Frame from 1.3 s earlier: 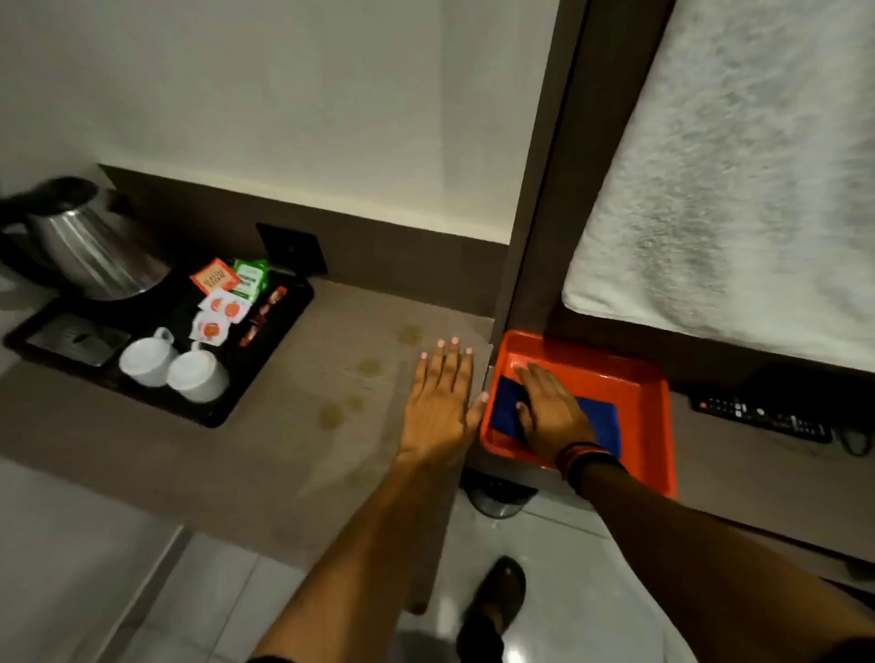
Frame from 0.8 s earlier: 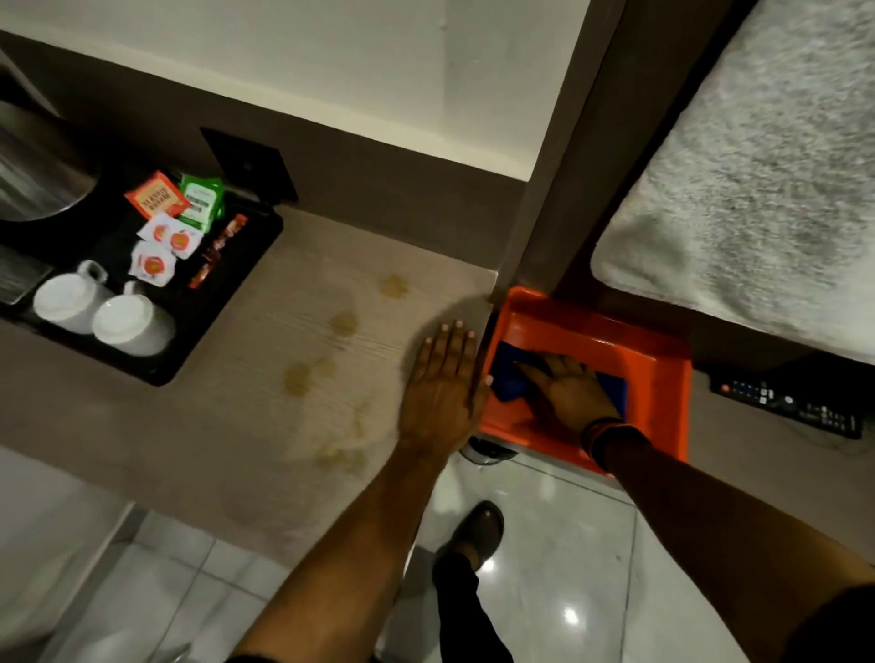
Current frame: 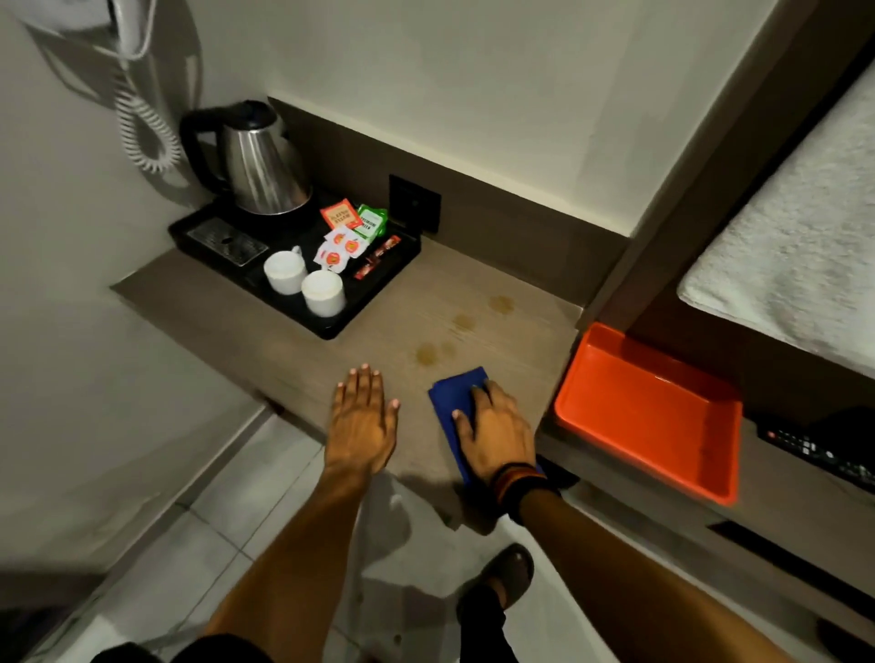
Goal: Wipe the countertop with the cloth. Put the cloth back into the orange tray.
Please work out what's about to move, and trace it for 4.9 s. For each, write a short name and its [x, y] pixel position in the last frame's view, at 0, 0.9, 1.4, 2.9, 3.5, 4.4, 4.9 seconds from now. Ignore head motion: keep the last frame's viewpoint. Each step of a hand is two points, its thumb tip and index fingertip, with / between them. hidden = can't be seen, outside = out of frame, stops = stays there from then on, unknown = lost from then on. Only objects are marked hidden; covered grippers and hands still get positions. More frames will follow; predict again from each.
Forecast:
blue cloth: [466, 421] [499, 373] [501, 374] [439, 351] [437, 394] [436, 369] [518, 415]
left hand: [394, 397]/[372, 367] [378, 377]/[363, 345] [377, 371]/[372, 340] [368, 372]/[362, 340] [356, 379]/[357, 343] [351, 375]/[354, 343] [438, 403]/[435, 361]
right hand: [458, 412]/[475, 389] [485, 361]/[494, 332] [480, 360]/[487, 336] [414, 349]/[408, 325] [411, 399]/[396, 373] [404, 367]/[408, 338] [526, 420]/[522, 385]

